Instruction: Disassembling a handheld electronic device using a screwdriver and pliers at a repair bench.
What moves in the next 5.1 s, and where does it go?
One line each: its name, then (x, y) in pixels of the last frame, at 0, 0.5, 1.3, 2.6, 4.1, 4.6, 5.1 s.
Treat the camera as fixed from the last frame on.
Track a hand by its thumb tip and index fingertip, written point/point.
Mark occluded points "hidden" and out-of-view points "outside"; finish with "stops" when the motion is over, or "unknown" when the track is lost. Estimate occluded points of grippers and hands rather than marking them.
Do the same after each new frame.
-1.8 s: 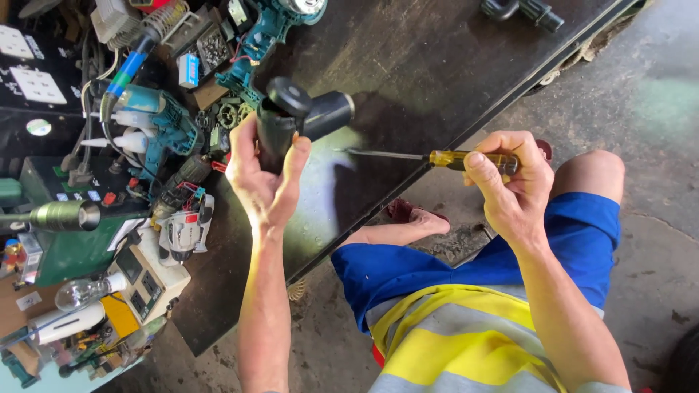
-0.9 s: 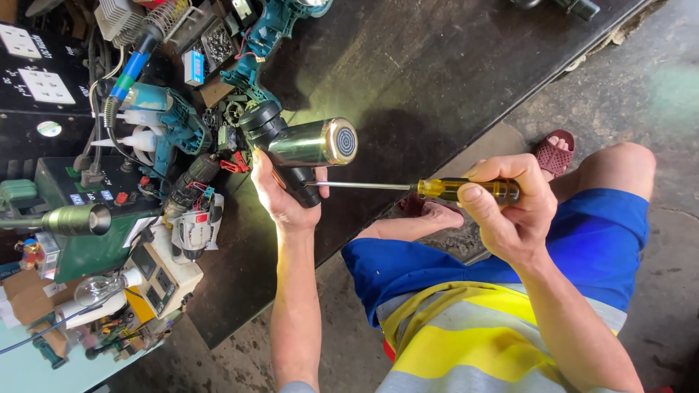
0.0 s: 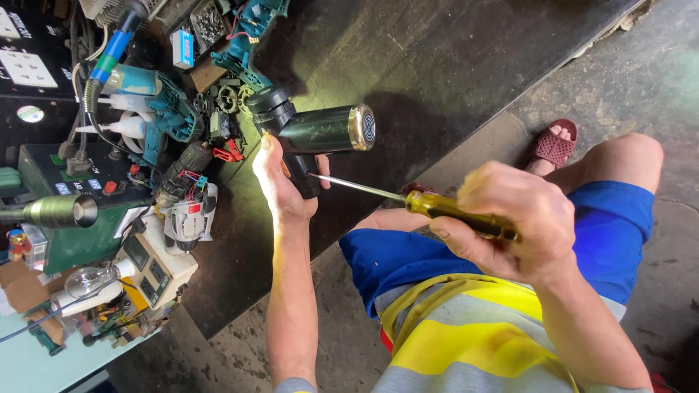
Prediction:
black mini massage gun: (301, 135) (297, 135) (299, 133) (272, 141) (283, 141) (290, 138) (294, 137)
yellow-handled screwdriver: (426, 203) (419, 190) (426, 179) (427, 173) (422, 175) (430, 165) (432, 159)
left hand: (266, 135)/(312, 149) (259, 136)/(307, 130) (262, 134)/(309, 127) (237, 141)/(288, 121) (244, 144)/(297, 134) (255, 141)/(301, 133) (258, 141)/(308, 134)
right hand: (439, 219)/(470, 199) (444, 221)/(461, 190) (441, 203)/(482, 173) (441, 190)/(494, 179) (456, 180)/(459, 166) (455, 175)/(482, 153) (482, 144)/(471, 145)

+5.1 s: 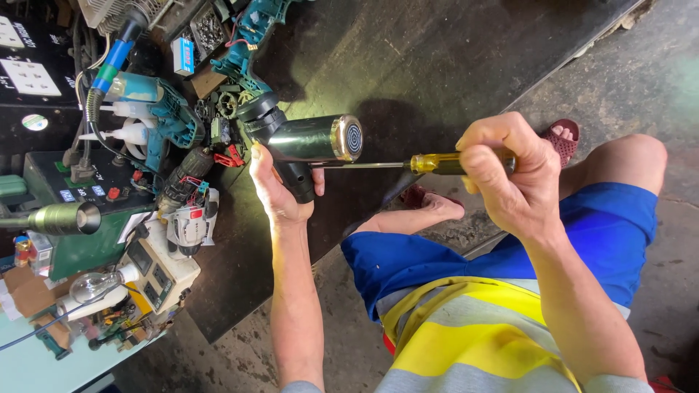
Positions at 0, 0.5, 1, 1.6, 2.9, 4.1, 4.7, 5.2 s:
black mini massage gun: (292, 143) (278, 144) (271, 140) (283, 134) (291, 118) (264, 154) (262, 149) (262, 147)
yellow-handled screwdriver: (428, 164) (409, 147) (388, 123) (392, 101) (412, 84) (448, 62) (434, 150) (407, 145)
left hand: (256, 148)/(305, 140) (270, 165)/(276, 175) (260, 156)/(260, 133) (275, 150)/(269, 128) (310, 135)/(268, 103) (223, 152)/(261, 122) (220, 154)/(270, 126) (221, 156)/(274, 131)
right hand: (477, 149)/(467, 150) (392, 149)/(396, 128) (367, 129)/(375, 119) (353, 113)/(369, 113) (423, 88)/(411, 87) (458, 68)/(470, 29) (442, 156)/(444, 134) (413, 142)/(408, 134)

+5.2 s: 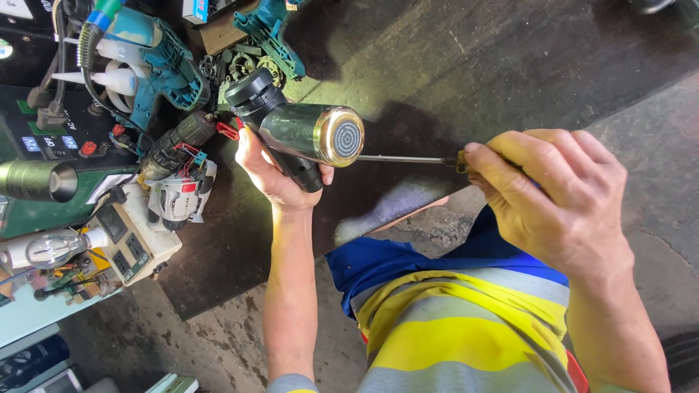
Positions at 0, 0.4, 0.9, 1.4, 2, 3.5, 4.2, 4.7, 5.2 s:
black mini massage gun: (289, 131) (304, 128) (302, 123) (304, 125) (307, 123) (327, 114) (353, 97) (337, 88) (337, 100)
yellow-handled screwdriver: (464, 162) (469, 157) (465, 139) (466, 137) (470, 132) (497, 94) (509, 83) (521, 76) (524, 66)
left hand: (243, 135)/(304, 114) (256, 134)/(320, 129) (258, 132)/(307, 98) (260, 130)/(317, 110) (266, 128)/(324, 123) (335, 146)/(296, 109) (367, 114)/(319, 71) (338, 105)/(316, 77) (336, 124)/(295, 55)
right hand: (471, 159)/(470, 150) (491, 177)/(553, 116) (519, 125)/(539, 111) (511, 125)/(536, 110) (497, 138)/(478, 118) (421, 91)/(443, 104) (434, 95)/(441, 97) (419, 106)/(437, 68) (367, 91)/(373, 59)

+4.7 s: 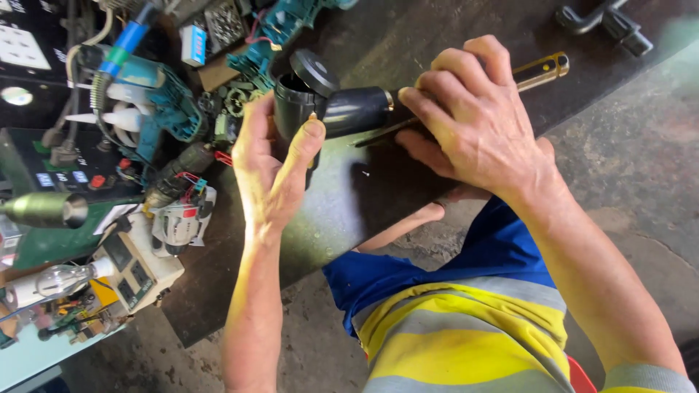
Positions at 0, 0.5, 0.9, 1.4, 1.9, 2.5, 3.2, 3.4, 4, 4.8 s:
black mini massage gun: (317, 111) (320, 123) (321, 127) (322, 127) (322, 126) (326, 110) (324, 101) (321, 103) (324, 98) (316, 105)
left hand: (316, 125)/(298, 104) (318, 143)/(281, 86) (323, 160)/(284, 113) (323, 156)/(292, 114) (339, 157)/(298, 100) (326, 148)/(274, 83) (340, 151)/(305, 162) (338, 157)/(309, 165) (329, 153)/(327, 157) (333, 159)/(310, 160)
right hand: (391, 123)/(403, 90) (348, 114)/(350, 86) (357, 113)/(351, 88) (357, 115)/(350, 86) (361, 120)/(353, 91) (365, 118)/(369, 89) (354, 122)/(364, 80) (356, 115)/(366, 88) (354, 108)/(363, 81) (355, 113)/(367, 88)

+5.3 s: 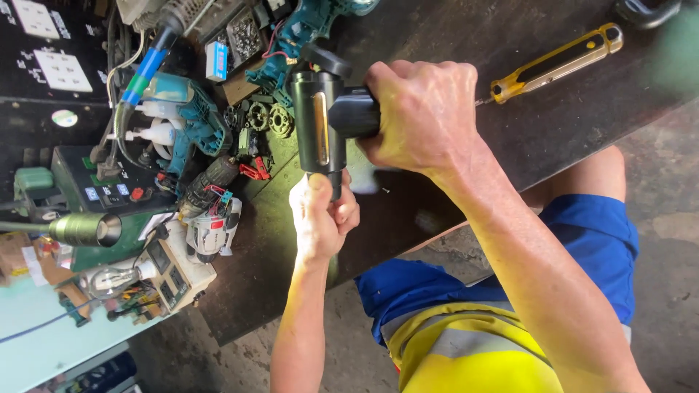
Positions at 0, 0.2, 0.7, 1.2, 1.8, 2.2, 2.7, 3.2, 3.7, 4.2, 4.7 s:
black mini massage gun: (328, 118) (318, 116) (306, 117) (314, 132) (318, 151) (322, 151) (321, 152) (326, 163) (337, 161) (315, 185) (316, 180)
left hand: (327, 176)/(341, 198) (295, 173)/(339, 183) (311, 176)/(330, 163) (315, 151)/(301, 145) (307, 152)/(267, 134) (306, 153)/(283, 137) (323, 170)/(288, 148) (324, 173)/(283, 146) (295, 179)/(282, 182) (272, 227)/(286, 231) (339, 200)/(298, 157)
right hand: (369, 124)/(384, 93) (376, 110)/(367, 80) (374, 109)/(356, 88) (342, 114)/(354, 90) (355, 131)/(348, 103) (361, 133)/(349, 101) (352, 127)/(359, 110) (362, 149)/(361, 121) (346, 198)/(328, 129) (339, 212)/(300, 168) (347, 208)/(300, 165)

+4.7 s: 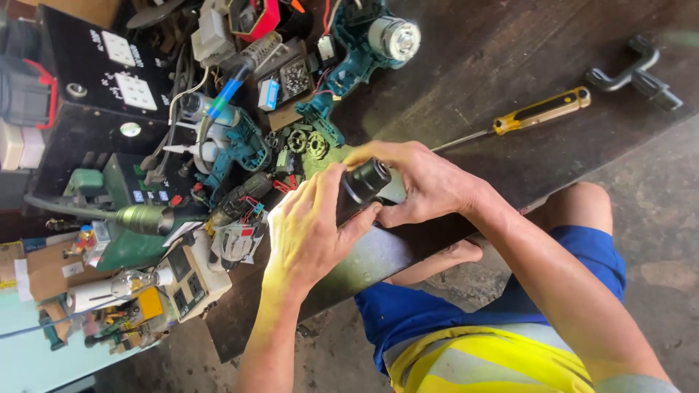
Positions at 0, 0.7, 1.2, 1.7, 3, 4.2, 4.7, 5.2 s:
black mini massage gun: (358, 188) (363, 198) (363, 197) (361, 206) (361, 203) (372, 200) (366, 209) (366, 210)
left hand: (376, 204)/(346, 169) (394, 200)/(352, 170) (393, 197)/(356, 169) (393, 195)/(353, 171) (384, 196)/(357, 174) (393, 200)/(358, 177) (394, 212)/(356, 173) (403, 212)/(358, 178)
right hand: (380, 213)/(346, 176) (354, 160)/(367, 179) (359, 160)/(372, 178) (357, 155)/(397, 181) (375, 165)/(400, 178) (403, 218)/(377, 163) (371, 156)/(398, 190) (377, 160)/(390, 189)

